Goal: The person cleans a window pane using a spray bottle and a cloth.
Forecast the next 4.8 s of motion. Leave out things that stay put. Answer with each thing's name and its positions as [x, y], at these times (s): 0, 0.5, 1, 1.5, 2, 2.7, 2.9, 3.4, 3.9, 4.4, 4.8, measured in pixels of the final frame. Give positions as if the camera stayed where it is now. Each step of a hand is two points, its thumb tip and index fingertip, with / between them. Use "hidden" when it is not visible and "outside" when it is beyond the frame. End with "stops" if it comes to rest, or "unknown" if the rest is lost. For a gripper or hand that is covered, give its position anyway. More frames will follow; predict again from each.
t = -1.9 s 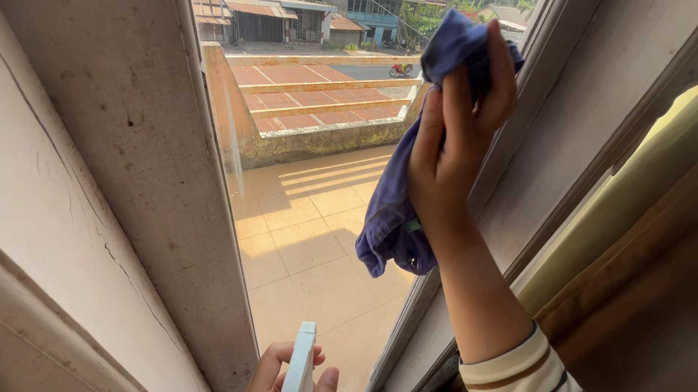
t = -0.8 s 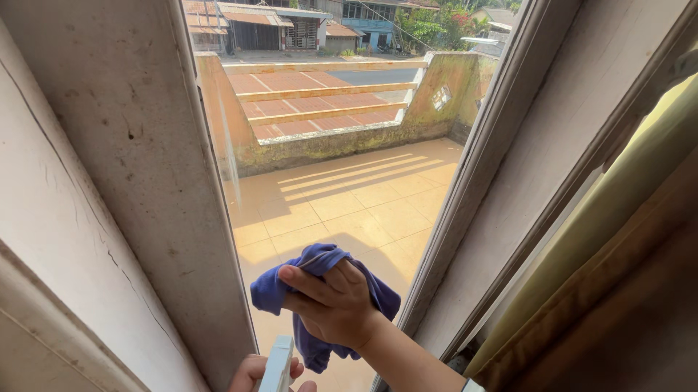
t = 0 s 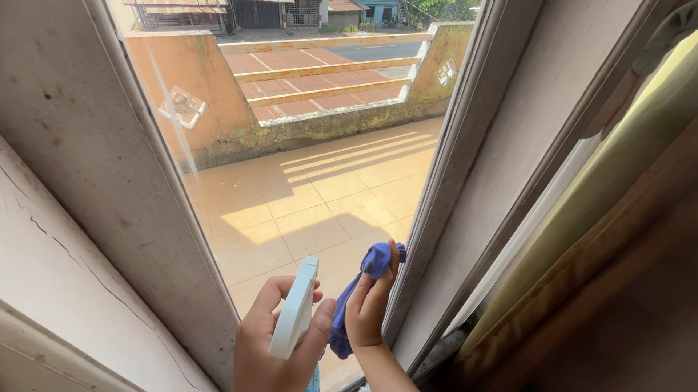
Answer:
spray bottle with blue cleaner: [296, 332] [310, 352] [294, 365] [280, 367] [280, 368] [269, 379] [270, 379] [267, 384] [268, 386] [268, 387] [275, 378]
purple-blue cloth: [361, 286] [379, 286] [368, 311] [356, 294] [385, 253] [352, 247] [355, 259] [336, 230] [328, 235] [285, 268] [355, 180]
left hand: [329, 305]/[310, 292] [338, 307]/[326, 307] [321, 323]/[309, 318] [310, 323]/[295, 315] [313, 322]/[299, 314] [304, 333]/[289, 324] [305, 336]/[291, 327] [304, 340]/[289, 329] [308, 336]/[291, 323] [308, 335]/[290, 322] [313, 332]/[297, 320]
right hand: [366, 268]/[380, 245] [394, 261]/[405, 236] [316, 319]/[317, 289] [287, 315]/[288, 282] [320, 253]/[350, 217] [323, 249]/[316, 232] [309, 268]/[304, 259] [318, 201]/[328, 166] [295, 222]/[290, 197] [244, 286]/[232, 264] [359, 143]/[397, 104]

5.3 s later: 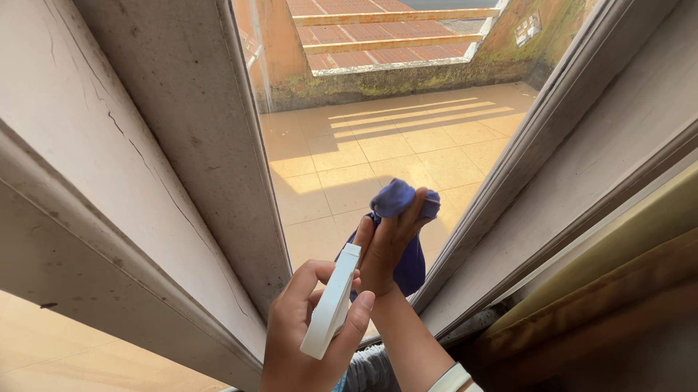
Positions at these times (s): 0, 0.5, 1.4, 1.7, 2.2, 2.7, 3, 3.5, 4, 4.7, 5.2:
spray bottle with blue cleaner: [326, 332] [332, 339] [349, 314] [342, 314] [340, 320] [355, 320] [362, 322] [361, 321] [351, 329] [342, 336] [336, 342]
purple-blue cloth: [404, 229] [339, 264] [421, 265] [416, 247] [410, 259] [401, 267] [433, 237] [330, 263] [422, 239] [434, 176] [412, 267]
left hand: [369, 299]/[351, 284] [377, 302]/[359, 286] [389, 280]/[372, 279] [380, 288]/[365, 283] [377, 297]/[365, 288] [399, 294]/[382, 283] [406, 301]/[390, 287] [405, 299]/[389, 286] [392, 306]/[378, 291] [383, 312]/[370, 297] [376, 321]/[364, 303]
right hand: [367, 216]/[392, 187] [313, 250]/[311, 226] [428, 261]/[445, 244] [420, 245]/[442, 220] [391, 255]/[432, 235] [341, 267]/[364, 239] [394, 232]/[429, 204] [333, 273]/[331, 248] [429, 222]/[470, 210] [413, 152]/[423, 113] [419, 262]/[438, 261]

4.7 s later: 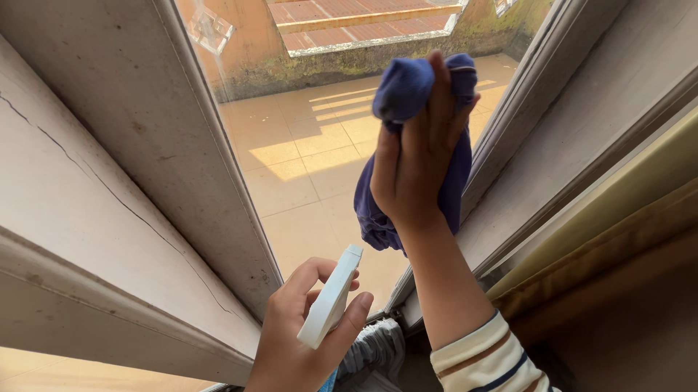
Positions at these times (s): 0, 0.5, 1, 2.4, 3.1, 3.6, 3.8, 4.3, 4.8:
spray bottle with blue cleaner: [325, 324] [321, 331] [316, 326] [295, 336] [312, 329] [321, 315] [312, 321] [312, 319] [308, 326]
purple-blue cloth: [414, 152] [400, 248] [446, 180] [374, 180] [380, 254] [419, 187] [400, 210] [386, 212] [392, 207]
left hand: [367, 298]/[354, 282] [360, 307]/[348, 288] [357, 300]/[345, 285] [335, 308]/[323, 282] [352, 299]/[338, 282] [359, 279]/[345, 278] [352, 278]/[338, 273] [361, 276]/[350, 260] [355, 285]/[345, 272]
right hand: [391, 127]/[400, 84] [406, 242]/[426, 240] [391, 161]/[436, 123] [337, 162]/[351, 121] [387, 244]/[399, 232] [426, 171]/[446, 164] [356, 200]/[349, 185] [348, 244]/[385, 208] [381, 220]/[413, 186]

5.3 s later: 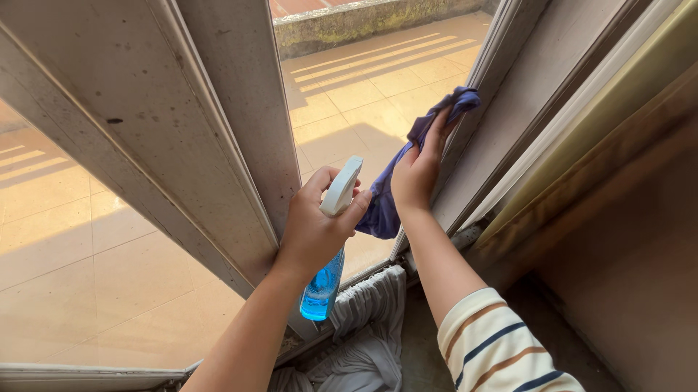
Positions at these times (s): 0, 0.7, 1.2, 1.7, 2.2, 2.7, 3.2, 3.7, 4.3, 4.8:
spray bottle with blue cleaner: [330, 240] [331, 241] [338, 240] [340, 244] [344, 252] [368, 259] [332, 235] [286, 135] [271, 122] [285, 105]
purple-blue cloth: [406, 158] [410, 159] [412, 119] [390, 172] [414, 141] [409, 168] [410, 68] [366, 13] [363, 46] [367, 5]
left hand: [370, 194]/[358, 190] [374, 202]/[364, 197] [380, 201]/[372, 193] [383, 207]/[375, 196] [381, 215]/[373, 206] [389, 216]/[379, 207] [361, 200]/[349, 189] [309, 63]/[295, 50] [304, 66]/[300, 41] [322, 50]/[301, 46]
right hand: [416, 140]/[444, 104] [410, 161]/[442, 131] [399, 119]/[416, 82] [375, 175]/[391, 164] [408, 150]/[429, 114] [387, 182]/[367, 179] [393, 52]/[366, 39] [329, 37]/[286, 23] [303, 71]/[271, 50] outside

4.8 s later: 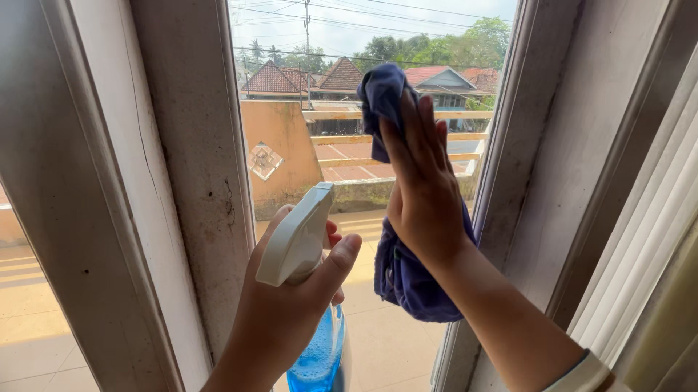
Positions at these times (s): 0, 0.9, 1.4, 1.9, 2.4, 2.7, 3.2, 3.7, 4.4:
spray bottle with blue cleaner: [310, 294] [320, 288] [286, 312] [260, 312] [275, 314] [273, 314] [282, 319] [297, 320] [321, 313]
purple-blue cloth: [409, 196] [398, 212] [367, 267] [354, 159] [388, 161] [328, 196] [361, 162] [372, 288] [379, 266]
left hand: [357, 241]/[338, 231] [353, 230]/[334, 225] [321, 233]/[299, 215] [296, 243]/[282, 228] [312, 246]/[301, 233] [308, 249]/[297, 233] [320, 255]/[309, 238] [329, 260]/[319, 242] [359, 255]/[343, 232]
right hand: [405, 166]/[387, 125] [400, 162]/[378, 129] [311, 241]/[289, 217] [313, 110]/[274, 64] [365, 64]/[335, 22] [298, 163]/[270, 130] [356, 78]/[320, 30] [359, 246]/[336, 225] [343, 236]/[330, 214]

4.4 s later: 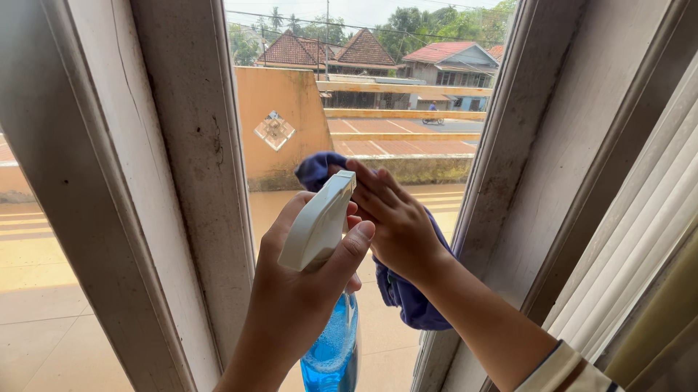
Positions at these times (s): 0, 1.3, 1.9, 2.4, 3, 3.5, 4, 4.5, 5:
spray bottle with blue cleaner: [326, 285] [324, 301] [323, 304] [324, 304] [311, 310] [314, 321] [302, 330] [309, 350] [302, 351]
purple-blue cloth: [387, 242] hidden [427, 154] [399, 214] [346, 156] [430, 210] [356, 170] [392, 290] [319, 217]
left hand: [369, 226]/[353, 202] [367, 245]/[356, 227] [366, 250]/[358, 241] [365, 252]/[357, 243] [347, 264]/[336, 242] [354, 274]/[344, 253] [342, 279]/[328, 264] [344, 310]/[334, 289] [342, 304]/[329, 291]

